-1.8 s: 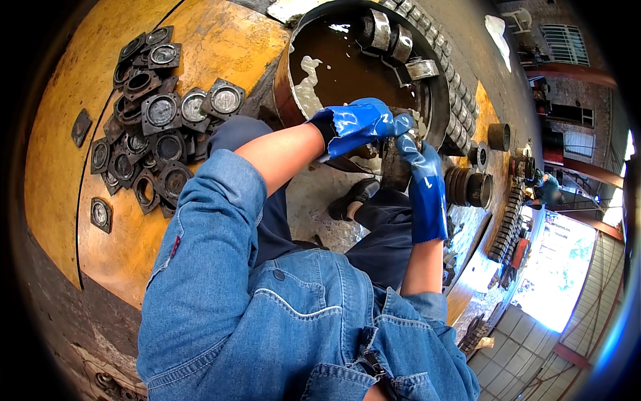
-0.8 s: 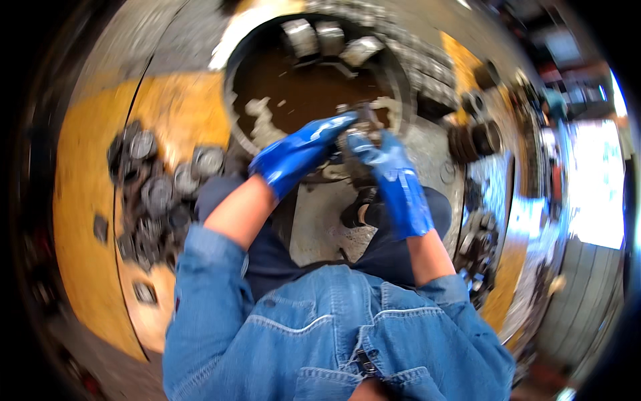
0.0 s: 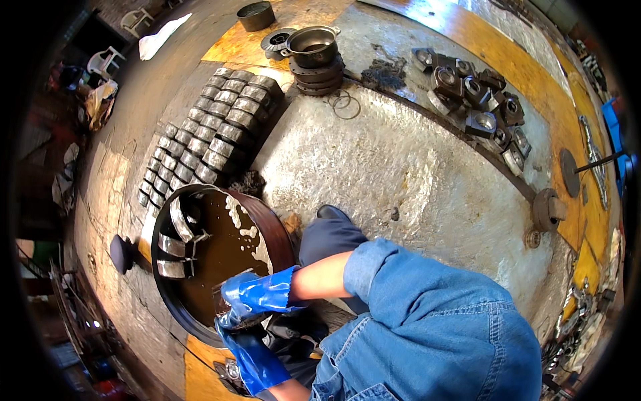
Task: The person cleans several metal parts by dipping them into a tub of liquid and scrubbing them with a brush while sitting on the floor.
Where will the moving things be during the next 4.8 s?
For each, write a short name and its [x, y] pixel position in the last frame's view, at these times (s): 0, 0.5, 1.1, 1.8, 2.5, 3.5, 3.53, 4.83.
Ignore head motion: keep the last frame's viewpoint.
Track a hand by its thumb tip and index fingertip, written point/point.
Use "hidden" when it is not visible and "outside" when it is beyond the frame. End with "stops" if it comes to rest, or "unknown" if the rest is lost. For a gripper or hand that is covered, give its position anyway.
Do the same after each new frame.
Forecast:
dark metal housing part: [238, 306] [235, 219] hidden hidden hidden hidden hidden hidden
curved silver metal bearing cap: [174, 269] [174, 269] [174, 269] [174, 269] [177, 265] [226, 268] [226, 270] [215, 296]
left hand: [218, 319]/[229, 304] [184, 209]/[213, 203] [189, 296]/[205, 290] [200, 325]/[207, 313] [190, 333]/[191, 320] [181, 318]/[184, 305] [182, 318]/[185, 306] [210, 302]/[220, 291]
right hand: [229, 321]/[237, 309] [227, 201]/[221, 202] [448, 80]/[449, 77] [196, 265]/[188, 239] [178, 272]/[165, 251] [222, 275]/[214, 248] [224, 278]/[217, 252] [252, 275]/[244, 262]

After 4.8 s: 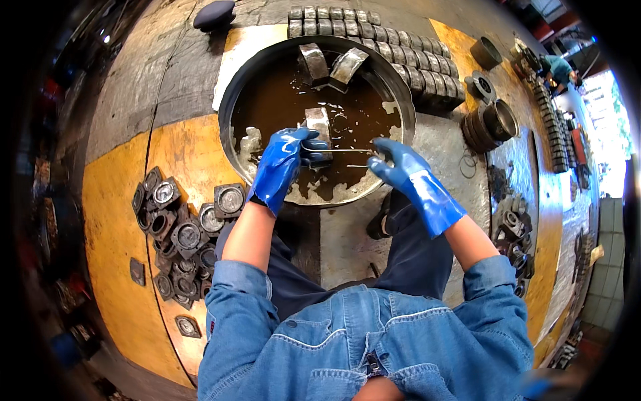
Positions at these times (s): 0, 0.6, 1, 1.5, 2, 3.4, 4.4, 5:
curved silver metal bearing cap: [317, 130] [312, 133] [306, 128] [284, 135] [285, 137] [282, 139] [284, 138] [287, 142]
thin metal rod: [343, 151] [351, 109] [335, 134] [315, 146] [322, 154] [318, 159] [321, 165] hidden
left hand: [310, 127]/[322, 133] [320, 134]/[284, 121] [329, 143]/[310, 132] [293, 152]/[273, 143] [290, 152]/[272, 148] [288, 154]/[268, 149] [293, 141]/[278, 148] [279, 133]/[281, 144]
right hand: [375, 162]/[374, 148] [361, 128]/[359, 134] [353, 159]/[350, 153] [332, 175]/[332, 163] [337, 166]/[336, 161] [342, 169]/[337, 166] [344, 178]/[343, 176] [367, 184]/[366, 181]

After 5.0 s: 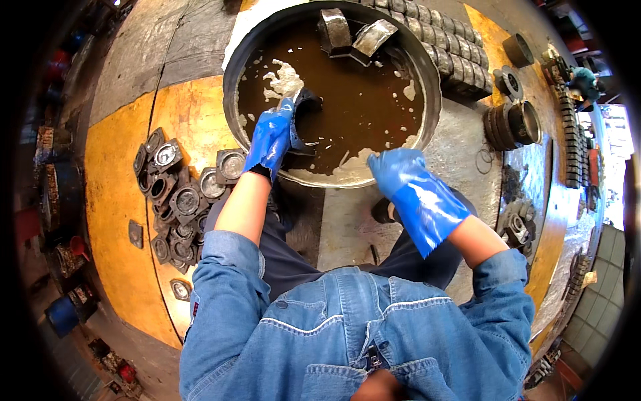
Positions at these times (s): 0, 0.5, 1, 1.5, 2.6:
brush with red-tipped handle: hidden hidden hidden [380, 75] [337, 85]
left hand: [290, 102]/[292, 113] [292, 107]/[288, 111] [286, 107]/[282, 119] [284, 107]/[283, 120] [268, 123]/[269, 102]
right hand: [380, 168]/[380, 164] [379, 155]/[380, 144] [382, 80]/[396, 64] [381, 90]/[387, 90] [320, 89]/[322, 96]

